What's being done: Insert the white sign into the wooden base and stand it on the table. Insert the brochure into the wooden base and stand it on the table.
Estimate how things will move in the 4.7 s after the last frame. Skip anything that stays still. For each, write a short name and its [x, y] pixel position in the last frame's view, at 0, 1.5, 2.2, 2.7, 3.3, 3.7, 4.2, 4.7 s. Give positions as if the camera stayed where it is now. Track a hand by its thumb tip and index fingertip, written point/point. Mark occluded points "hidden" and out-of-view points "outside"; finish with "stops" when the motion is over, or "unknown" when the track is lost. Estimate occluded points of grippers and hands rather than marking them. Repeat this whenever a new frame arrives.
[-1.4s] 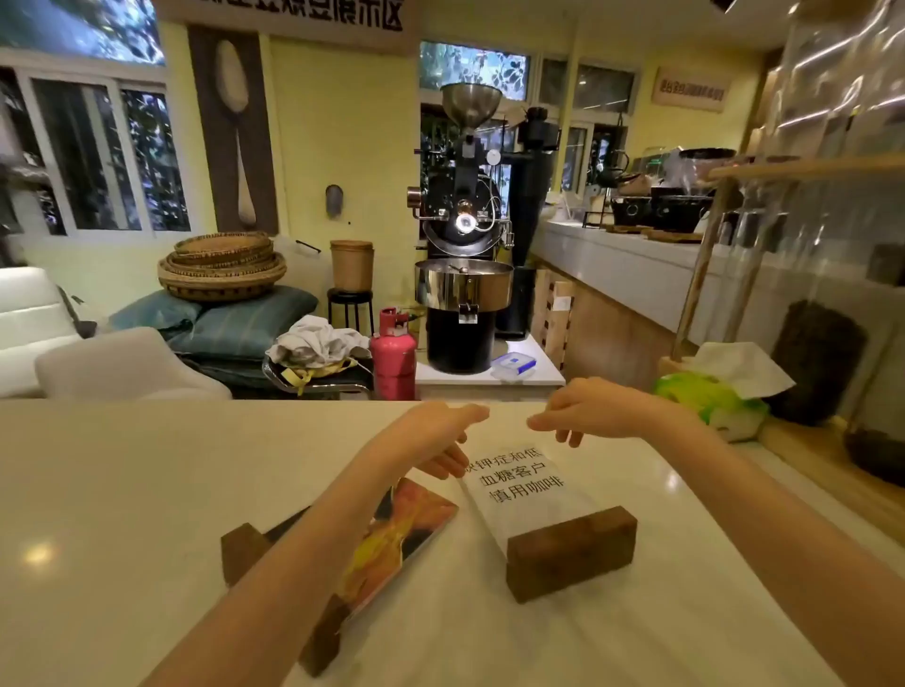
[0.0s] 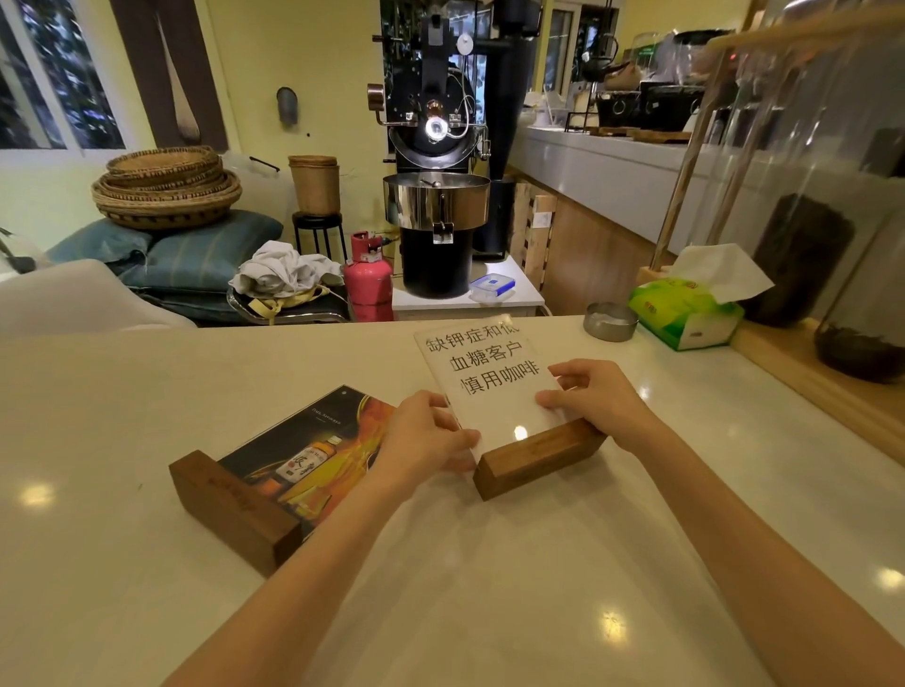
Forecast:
white sign with Chinese text in wooden base: [503, 399] [528, 384] [520, 381] [520, 381] [520, 381] [520, 381] [520, 381] [538, 376]
black and orange brochure in wooden base: [294, 470] [294, 470] [255, 480] [249, 479] [271, 414] [276, 427] [269, 435] [323, 415]
left hand: [481, 437]/[457, 402] [472, 431]/[460, 408] [281, 430]/[281, 412] [268, 450]/[277, 429] [300, 417]/[296, 376] [319, 426]/[308, 381] [321, 436]/[312, 361] [337, 453]/[312, 371]
right hand: [533, 391]/[547, 363] [571, 403]/[601, 399] [326, 496]/[317, 507] [315, 498]/[316, 491] [357, 450]/[367, 430] [377, 464]/[380, 447] [388, 475]/[395, 455] [568, 404]/[590, 375]

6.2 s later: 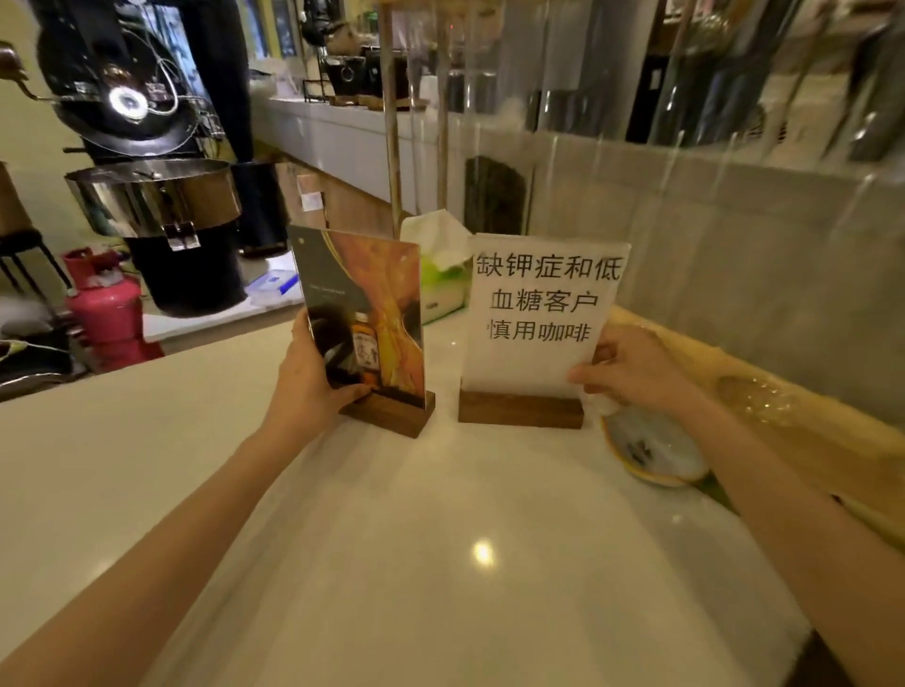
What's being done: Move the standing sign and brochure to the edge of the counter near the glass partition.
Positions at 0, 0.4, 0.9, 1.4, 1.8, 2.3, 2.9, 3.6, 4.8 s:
white sign with Chinese text in wooden base: [534, 331] [563, 322] [580, 320] [584, 318] stops
black and orange brochure in wooden base: [368, 326] [444, 293] [486, 278] [494, 276] [494, 274] [493, 270] [501, 267] stops
left hand: [374, 384]/[324, 307] [444, 345]/[407, 270] [479, 327]/[451, 252] [485, 329]/[461, 269] [492, 338]/[486, 342] [493, 333]/[484, 339] [502, 334]/[492, 338] [529, 356]/[535, 351] [536, 368]/[536, 365]
right hand: [570, 379]/[561, 350] [598, 368]/[591, 339] [609, 360]/[614, 326] [607, 353]/[618, 321] [546, 189]/[550, 170] [509, 218]/[518, 234] [521, 215]/[523, 226] [564, 218]/[580, 224] [582, 232]/[579, 231]

